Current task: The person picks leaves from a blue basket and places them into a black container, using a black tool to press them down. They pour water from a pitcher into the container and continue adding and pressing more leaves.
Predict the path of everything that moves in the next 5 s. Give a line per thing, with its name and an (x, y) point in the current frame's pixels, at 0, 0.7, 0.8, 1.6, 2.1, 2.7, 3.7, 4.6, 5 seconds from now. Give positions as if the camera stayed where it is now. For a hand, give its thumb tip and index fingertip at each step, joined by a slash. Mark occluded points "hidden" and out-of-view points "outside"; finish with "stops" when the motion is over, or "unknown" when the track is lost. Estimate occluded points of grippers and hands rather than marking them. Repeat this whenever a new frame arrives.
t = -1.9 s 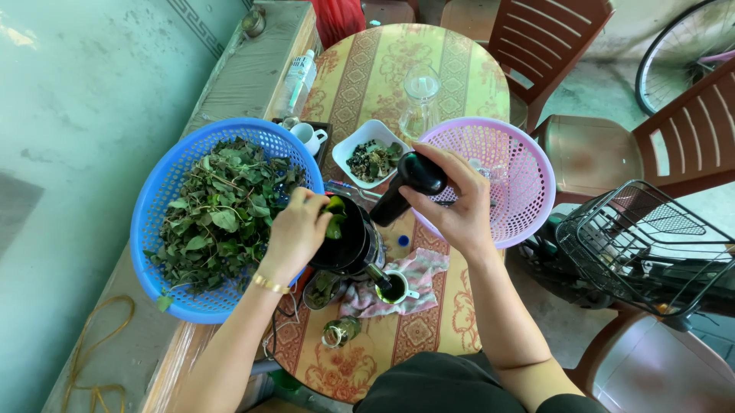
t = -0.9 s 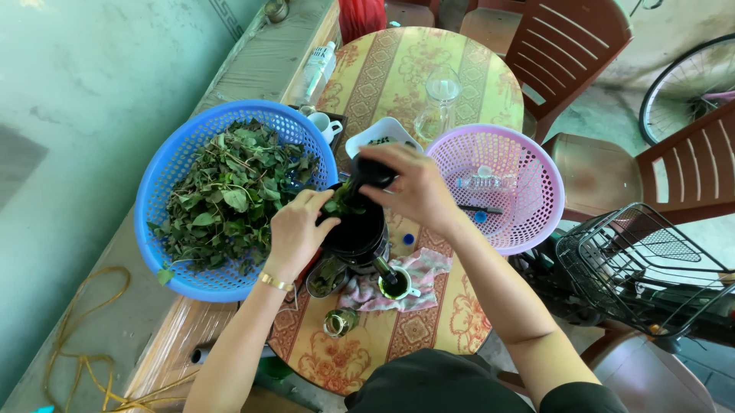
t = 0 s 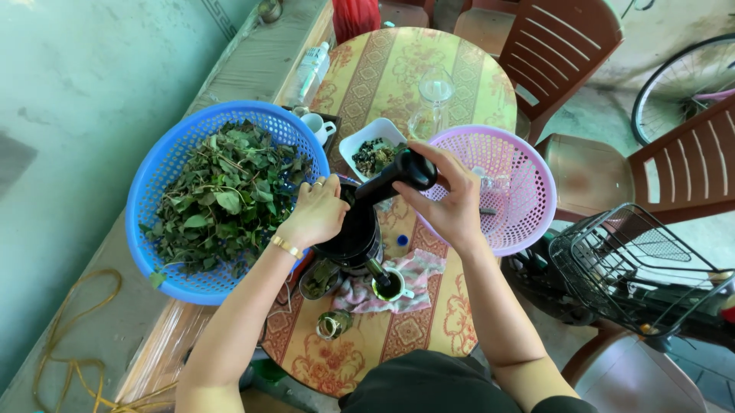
black juicer pusher: (397, 179) (324, 200) (321, 201) (310, 195) (304, 189) stops
bunch of green leaves: hidden hidden hidden (280, 235) (250, 236) (209, 210) (224, 157) (231, 163) (226, 163)
left hand: (343, 210)/(340, 212) (270, 218)/(271, 208) (254, 225)/(254, 216) (285, 244)/(281, 246) (262, 251)/(261, 244) (203, 211)/(203, 197) (224, 174)/(188, 141) (214, 173)/(207, 168) (208, 174)/(214, 163)
right hand: (399, 186)/(412, 142) (329, 214)/(318, 177) (327, 214)/(318, 183) (328, 214)/(318, 183) (327, 211)/(316, 180) (294, 200)/(284, 172) (234, 169)/(229, 158) (248, 168)/(239, 160) (226, 158)/(224, 152)

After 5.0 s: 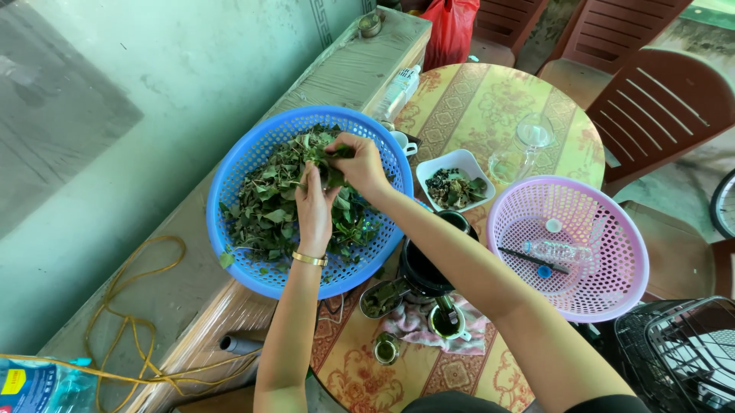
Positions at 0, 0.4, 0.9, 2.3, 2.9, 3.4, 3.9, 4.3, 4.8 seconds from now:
black juicer pusher: (450, 224) (450, 224) hidden (505, 215) (600, 248) (576, 247) (497, 224) (524, 214) (501, 231)
bunch of green leaves: (328, 164) (323, 178) (321, 175) (407, 233) (448, 243) (456, 240) (432, 239) (448, 235) (438, 250)
left hand: (311, 173)/(317, 161) (315, 171)/(320, 161) (332, 176)/(321, 175) (404, 235)/(409, 218) (439, 242)/(448, 233) (446, 241)/(447, 233) (416, 227)/(413, 229) (438, 239)/(435, 243) (425, 228)/(426, 221)
right hand: (329, 160)/(329, 153) (339, 187)/(322, 157) (339, 176)/(332, 155) (497, 229)/(509, 184) (584, 257)/(618, 215) (566, 254)/(599, 214) (488, 239)/(504, 198) (529, 223)/(557, 184) (499, 242)/(520, 203)

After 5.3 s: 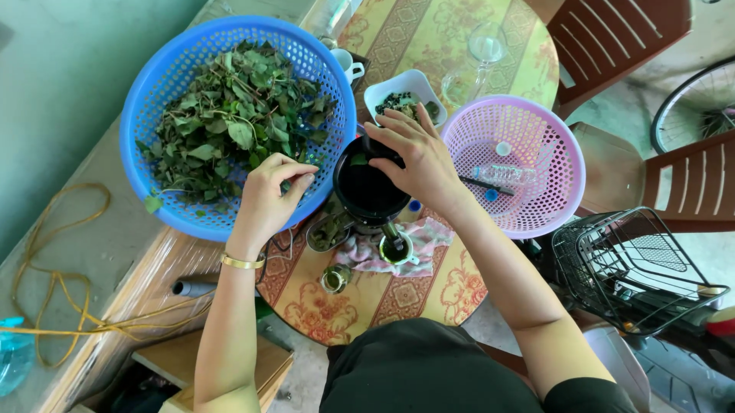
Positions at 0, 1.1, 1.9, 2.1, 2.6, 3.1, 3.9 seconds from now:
black juicer pusher: (379, 148) (413, 145) (385, 161) (386, 161) (375, 160) (387, 159) (387, 159)
bunch of green leaves: hidden hidden (278, 163) (260, 181) (258, 193) (229, 149) (229, 110)
left hand: (311, 179)/(313, 169) (280, 156)/(276, 151) (276, 174)/(271, 170) (249, 199)/(250, 196) (253, 212)/(251, 203) (230, 151)/(222, 126) (204, 100)/(202, 90)
right hand: (374, 165)/(366, 127) (409, 162)/(421, 120) (373, 174)/(370, 139) (374, 171)/(370, 137) (364, 173)/(361, 136) (257, 162)/(191, 119) (242, 113)/(239, 98)

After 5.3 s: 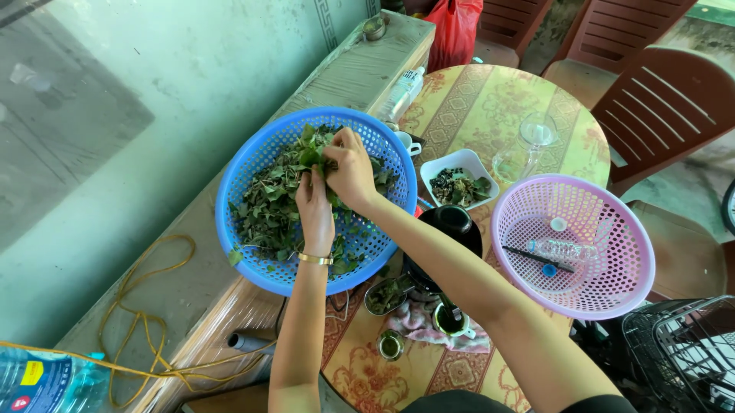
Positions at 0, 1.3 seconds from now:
black juicer pusher: (452, 223) (558, 207)
bunch of green leaves: (315, 161) (452, 233)
left hand: (317, 173)/(326, 171) (438, 226)/(449, 223)
right hand: (328, 169)/(324, 159) (561, 218)/(589, 177)

